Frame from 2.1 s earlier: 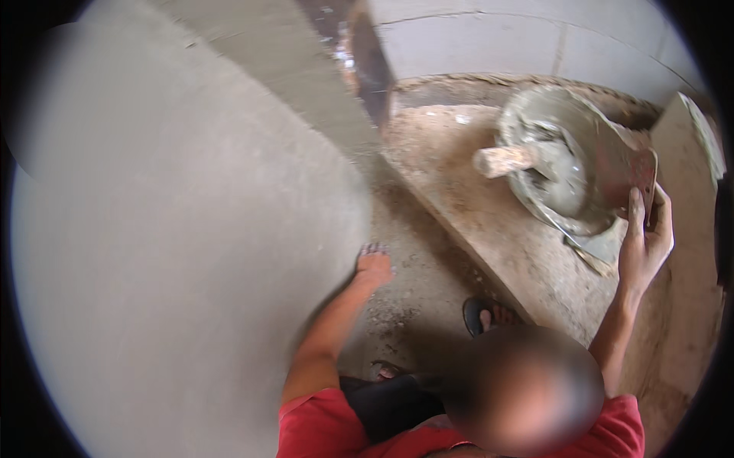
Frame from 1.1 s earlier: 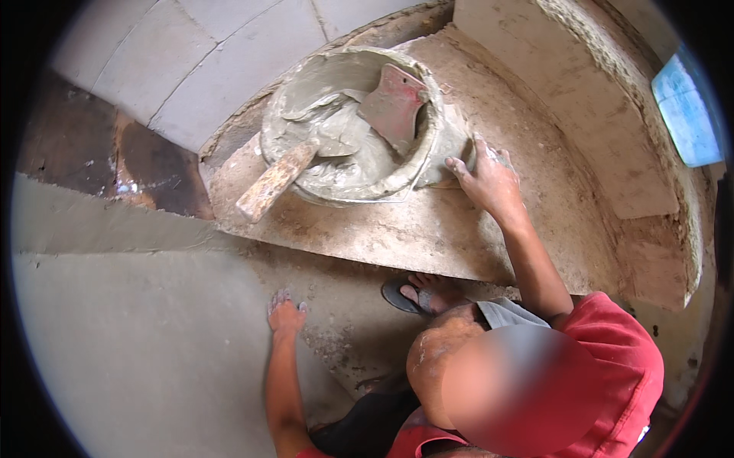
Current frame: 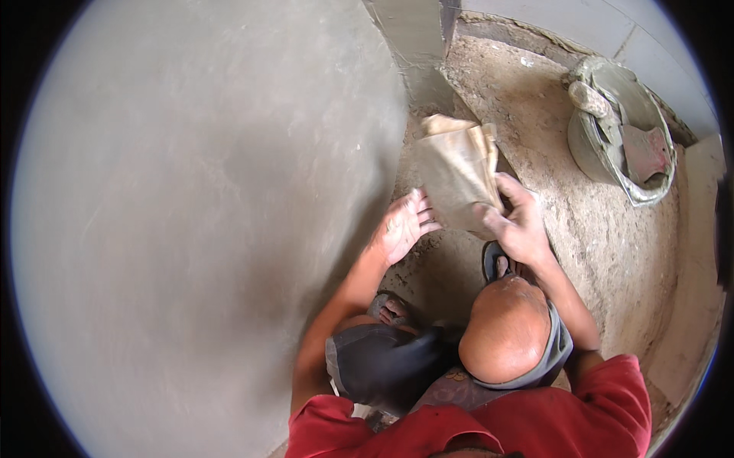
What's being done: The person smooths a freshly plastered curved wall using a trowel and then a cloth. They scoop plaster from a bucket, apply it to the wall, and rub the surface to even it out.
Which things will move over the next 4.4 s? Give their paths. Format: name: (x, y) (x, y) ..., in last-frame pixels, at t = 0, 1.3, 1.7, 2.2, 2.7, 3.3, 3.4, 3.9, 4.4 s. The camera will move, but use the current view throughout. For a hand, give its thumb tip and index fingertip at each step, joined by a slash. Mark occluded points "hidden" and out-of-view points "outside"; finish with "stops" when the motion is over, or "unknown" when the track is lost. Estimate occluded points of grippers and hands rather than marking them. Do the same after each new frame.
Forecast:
folded tan cloth: (459, 172) (379, 141) (369, 144) (371, 138) (309, 109) (393, 117) (395, 144) (358, 113) (388, 104)
left hand: (417, 192)/(436, 187) (312, 166)/(311, 123) (304, 130)/(310, 77) (293, 129)/(302, 71) (290, 135)/(289, 73) unknown
right hand: (480, 208)/(477, 182) (362, 146)/(386, 132) (354, 156)/(373, 143) (352, 129)/(369, 110) (320, 108)/(342, 81) (383, 102)/(397, 92) (382, 118)/(396, 110) (359, 101)/(375, 95) (380, 95)/(384, 100)

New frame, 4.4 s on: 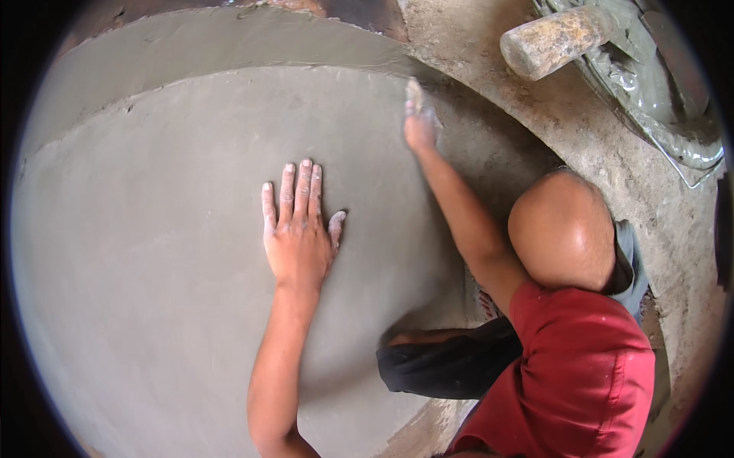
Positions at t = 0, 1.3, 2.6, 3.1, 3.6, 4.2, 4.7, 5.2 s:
folded tan cloth: (421, 106) (406, 124) (333, 129) (349, 100) (379, 100) (327, 124) (293, 119) (323, 102)
right hand: (405, 108)/(416, 105) (382, 148)/(394, 121) (335, 157)/(326, 122) (343, 132)/(344, 98) (361, 131)/(361, 94) (329, 154)/(312, 120) (305, 144)/(286, 108) (323, 128)/(311, 95)

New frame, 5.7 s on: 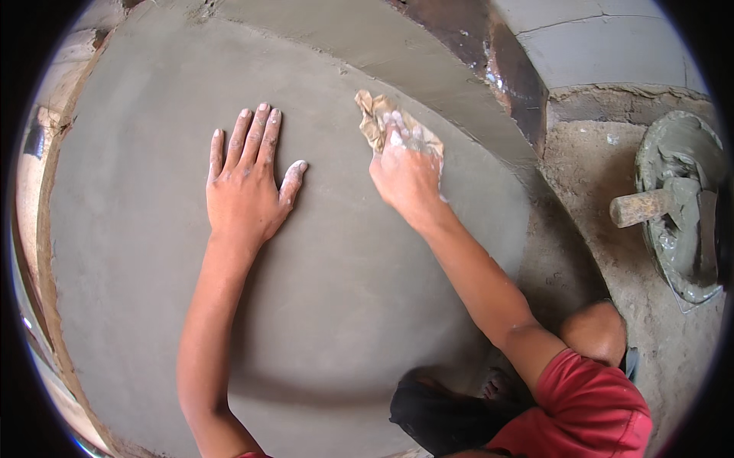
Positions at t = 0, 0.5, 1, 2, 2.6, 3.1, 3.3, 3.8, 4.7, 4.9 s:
folded tan cloth: (397, 128) (368, 118) (323, 110) (391, 111) (429, 164) (411, 161) (445, 156) (460, 178) (463, 196) (442, 186)
right hand: (369, 148)/(379, 111) (353, 143)/(362, 106) (326, 137)/(329, 90) (375, 127)/(381, 86) (412, 192)/(415, 156) (403, 188)/(401, 147) (431, 181)/(438, 152) (448, 193)/(456, 169) (452, 208)/(463, 190) (440, 199)/(453, 171)

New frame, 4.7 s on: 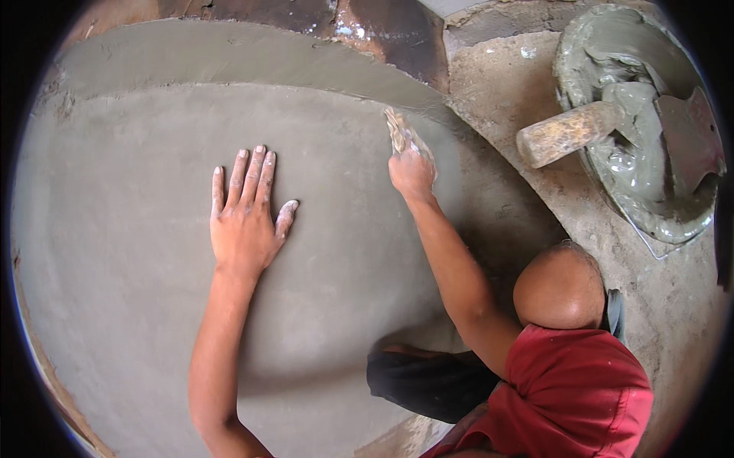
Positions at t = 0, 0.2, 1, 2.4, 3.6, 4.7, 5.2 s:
folded tan cloth: (407, 136) (375, 140) (424, 149) (424, 178) (450, 156) (389, 139) (383, 118)
left hand: (288, 200)/(268, 154) (288, 201)/(268, 153) (293, 204)/(274, 155) (294, 206)/(281, 158) (297, 204)/(285, 160) (298, 193)/(278, 154) (298, 190)/(273, 153)
right hand: (398, 153)/(407, 129) (378, 152)/(381, 122) (416, 159)/(427, 136) (417, 183)/(432, 174) (436, 157)/(446, 160) (386, 154)/(394, 128) (381, 140)/(387, 112)

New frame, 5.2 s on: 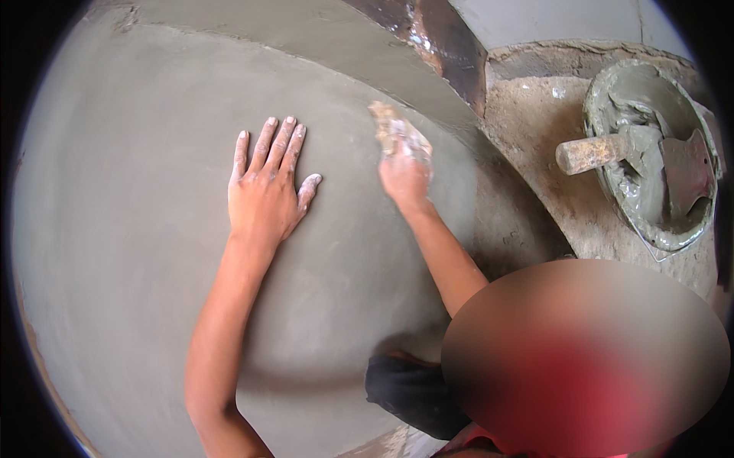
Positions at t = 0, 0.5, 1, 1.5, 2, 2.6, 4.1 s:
folded tan cloth: (400, 133) (421, 126) (415, 121) (338, 118) (260, 92) (309, 81) (375, 213)
right hand: (393, 154)/(405, 128) (409, 151)/(419, 132) (410, 144)/(422, 123) (325, 123)/(319, 81) (260, 120)/(253, 80) (299, 110)/(296, 77) (370, 245)/(367, 215)

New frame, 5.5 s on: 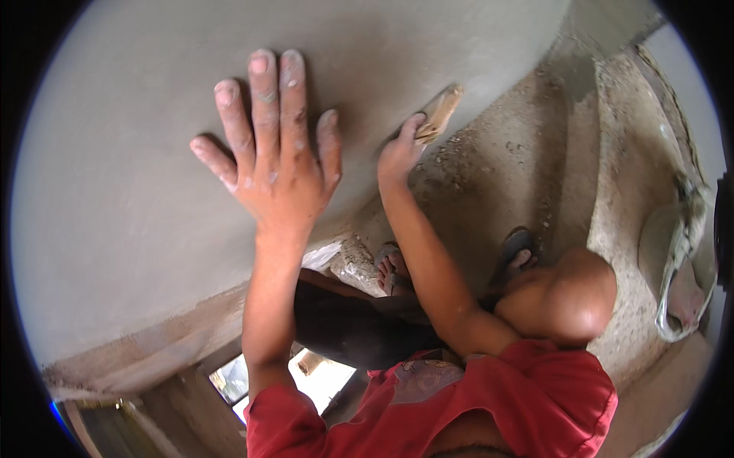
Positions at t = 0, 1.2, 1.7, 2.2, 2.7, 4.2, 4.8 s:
folded tan cloth: (437, 116) (479, 87) (490, 89) (478, 96) (470, 58) (534, 39) (478, 58)
left hand: (327, 118)/(287, 68) (362, 101)/(342, 45) (411, 62)/(432, 13) (414, 65)/(435, 18) (419, 64)/(438, 16) (412, 56)/outside (419, 62)/outside
right hand: (415, 122)/(422, 123) (443, 81)/(458, 79) (448, 86)/(465, 87) (462, 82)/(468, 86) (457, 52)/(490, 48) (509, 26)/(524, 33) (459, 59)/(479, 55)

